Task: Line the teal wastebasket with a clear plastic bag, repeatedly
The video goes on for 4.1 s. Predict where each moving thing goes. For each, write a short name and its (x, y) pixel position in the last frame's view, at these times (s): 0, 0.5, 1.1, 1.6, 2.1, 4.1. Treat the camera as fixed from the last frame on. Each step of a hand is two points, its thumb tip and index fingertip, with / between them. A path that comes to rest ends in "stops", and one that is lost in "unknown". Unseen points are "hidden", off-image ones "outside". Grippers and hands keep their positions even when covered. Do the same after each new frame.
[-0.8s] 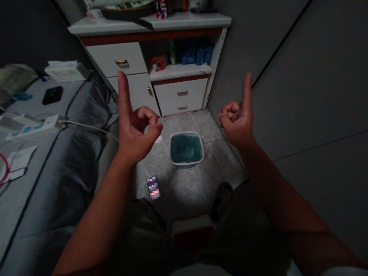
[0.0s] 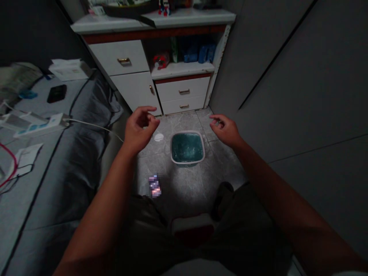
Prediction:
white wastebasket rim ring: (187, 147) (187, 147) (187, 147) (187, 132) (186, 116) (186, 117)
left hand: (161, 120)/(156, 110) (165, 163)/(165, 163) (169, 172)/(171, 166) (173, 167)/(174, 158) (172, 167)/(174, 159) (162, 147)/(164, 150)
right hand: (211, 123)/(209, 116) (199, 165)/(200, 165) (198, 168)/(197, 168) (197, 132)/(196, 135) (199, 119)/(199, 105) (209, 142)/(208, 144)

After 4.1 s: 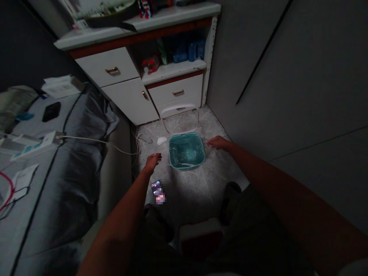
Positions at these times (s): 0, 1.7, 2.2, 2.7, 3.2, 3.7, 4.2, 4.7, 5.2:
clear plastic bag: (187, 153) (198, 200) (186, 221) (187, 203) (190, 183) stops
white wastebasket rim ring: (181, 120) (181, 120) (181, 120) (181, 120) (181, 120) (181, 120) (181, 130) (182, 154) (182, 154)
left hand: (160, 153)/(162, 156) (124, 258)/(110, 252) outside (135, 187)/(130, 183) (163, 167)/(161, 162) (164, 154)/(163, 149) (162, 159)/(161, 155) (163, 166)/(166, 163) (161, 150)/(157, 156)
right hand: (208, 143)/(208, 146) (283, 223)/(251, 193) (305, 272)/(281, 252) (243, 196)/(234, 191) (216, 164)/(214, 158) (209, 135)/(210, 131) (202, 129)/(201, 124) (214, 161)/(213, 153) (210, 151)/(213, 154)

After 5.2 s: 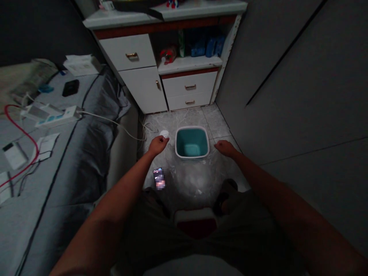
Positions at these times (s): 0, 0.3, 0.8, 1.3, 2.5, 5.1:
clear plastic bag: (194, 175) (194, 175) (194, 175) (194, 175) (194, 175) (186, 157)
white wastebasket rim ring: (192, 142) (192, 142) (192, 142) (192, 142) (189, 130) (188, 114)
left hand: (169, 137)/(165, 143) (136, 94)/(151, 119) (165, 72)/(174, 98) (157, 95)/(156, 106) (169, 149)/(173, 151) (138, 149)/(137, 151)
right hand: (215, 145)/(217, 149) (227, 109)/(229, 125) (214, 71)/(211, 97) (210, 111)/(219, 120) (203, 134)/(202, 132) (220, 188)/(227, 188)

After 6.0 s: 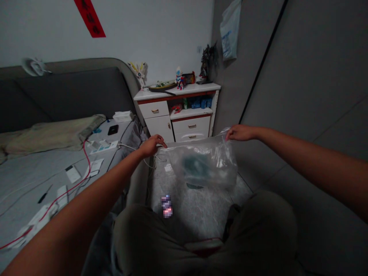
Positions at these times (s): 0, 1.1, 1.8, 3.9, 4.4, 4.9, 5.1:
clear plastic bag: (200, 161) (194, 156) (196, 164) (190, 156) (192, 161) (192, 167) (194, 166)
left hand: (156, 150)/(166, 147) (162, 167)/(171, 150) (173, 162)/(178, 151) (177, 155)/(180, 145) (179, 157)/(181, 157) (176, 159)/(177, 157) (174, 162)/(173, 159)
right hand: (226, 140)/(226, 140) (218, 157)/(220, 143) (217, 154)/(218, 150) unknown

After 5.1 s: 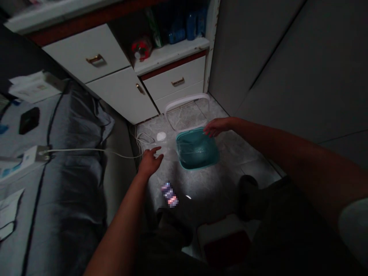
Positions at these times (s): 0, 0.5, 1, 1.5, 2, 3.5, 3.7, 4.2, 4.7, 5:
left hand: (162, 154)/(160, 147) (170, 155)/(171, 152) (176, 162)/(177, 161) (177, 171)/(180, 173) (176, 168)/(179, 167) (176, 139)/(176, 140) (176, 136)/(176, 138) (174, 135)/(175, 137) (173, 135)/(172, 134) (168, 132)/(164, 123)
right hand: (207, 130)/(205, 133) (217, 149)/(211, 146) (219, 148)/(217, 149) (228, 161)/(227, 161) (224, 156)/(223, 156) (215, 132)/(216, 133) (214, 130)/(215, 132) (209, 129)/(210, 131) (213, 125)/(213, 124) (210, 124)/(208, 119)

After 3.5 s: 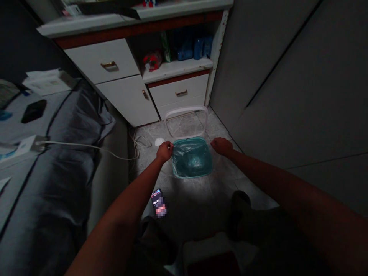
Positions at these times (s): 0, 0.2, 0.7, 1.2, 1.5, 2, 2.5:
white wastebasket rim ring: (186, 123) (186, 123) (186, 123) (186, 123) (186, 123) (190, 140) (191, 158)
left hand: (173, 145)/(173, 147) (173, 142)/(173, 144) (172, 141)/(172, 143) (170, 141)/(169, 140) (166, 137)/(163, 128) (165, 140)/(168, 141) (176, 174)/(174, 161)
right hand: (211, 143)/(212, 144) (211, 141)/(211, 143) (206, 139)/(207, 142) (209, 136)/(210, 135) (206, 134)/(206, 130) (212, 133)/(210, 134) (213, 162)/(209, 159)

